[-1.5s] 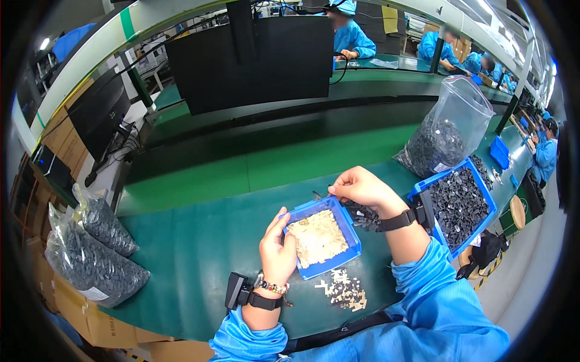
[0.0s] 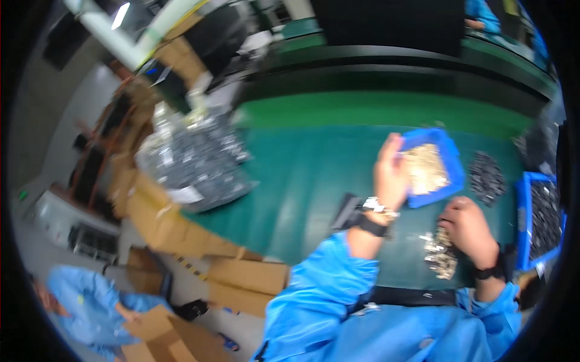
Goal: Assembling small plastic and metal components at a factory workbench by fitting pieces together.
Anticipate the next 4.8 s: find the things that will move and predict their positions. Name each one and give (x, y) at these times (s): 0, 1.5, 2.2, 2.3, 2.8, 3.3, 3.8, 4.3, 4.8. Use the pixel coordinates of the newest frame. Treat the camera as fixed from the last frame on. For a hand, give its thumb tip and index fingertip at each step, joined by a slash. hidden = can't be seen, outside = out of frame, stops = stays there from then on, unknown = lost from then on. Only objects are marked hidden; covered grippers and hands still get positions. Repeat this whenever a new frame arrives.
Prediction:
left hand: (399, 159)/(397, 137) (432, 189)/(436, 182) (431, 191)/(432, 189) (430, 192)/(432, 190) (433, 190)/(432, 186) (433, 187)/(433, 182) (431, 189)/(434, 184) (431, 191)/(434, 186) (429, 190)/(430, 188)
right hand: (443, 227)/(444, 221) (445, 186)/(441, 179) (442, 189)/(438, 185) (442, 191)/(439, 188) (452, 186)/(449, 179) (442, 192)/(441, 187) (441, 193)/(440, 189) (441, 193)/(439, 191) (443, 198)/(440, 193)

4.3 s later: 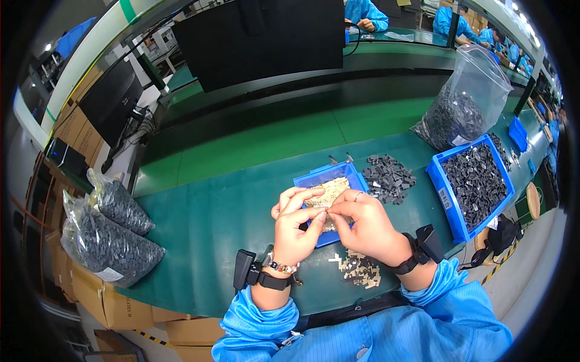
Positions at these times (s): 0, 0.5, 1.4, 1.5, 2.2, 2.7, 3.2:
small flat black component with tan backing: (326, 209) (327, 213) (330, 213) (329, 213) (357, 162) (355, 167) (355, 167)
left hand: (326, 217)/(327, 210) (324, 216)/(324, 214) (326, 218)/(325, 217) (323, 218)/(323, 215) (313, 217)/(312, 188) (305, 220)/(308, 186) (304, 220)/(309, 189)
right hand: (335, 217)/(331, 215) (340, 220)/(334, 217) (340, 213)/(345, 205) (340, 214)/(343, 206) (355, 167)/(359, 172) (396, 176)/(396, 174) (392, 192)/(392, 186)

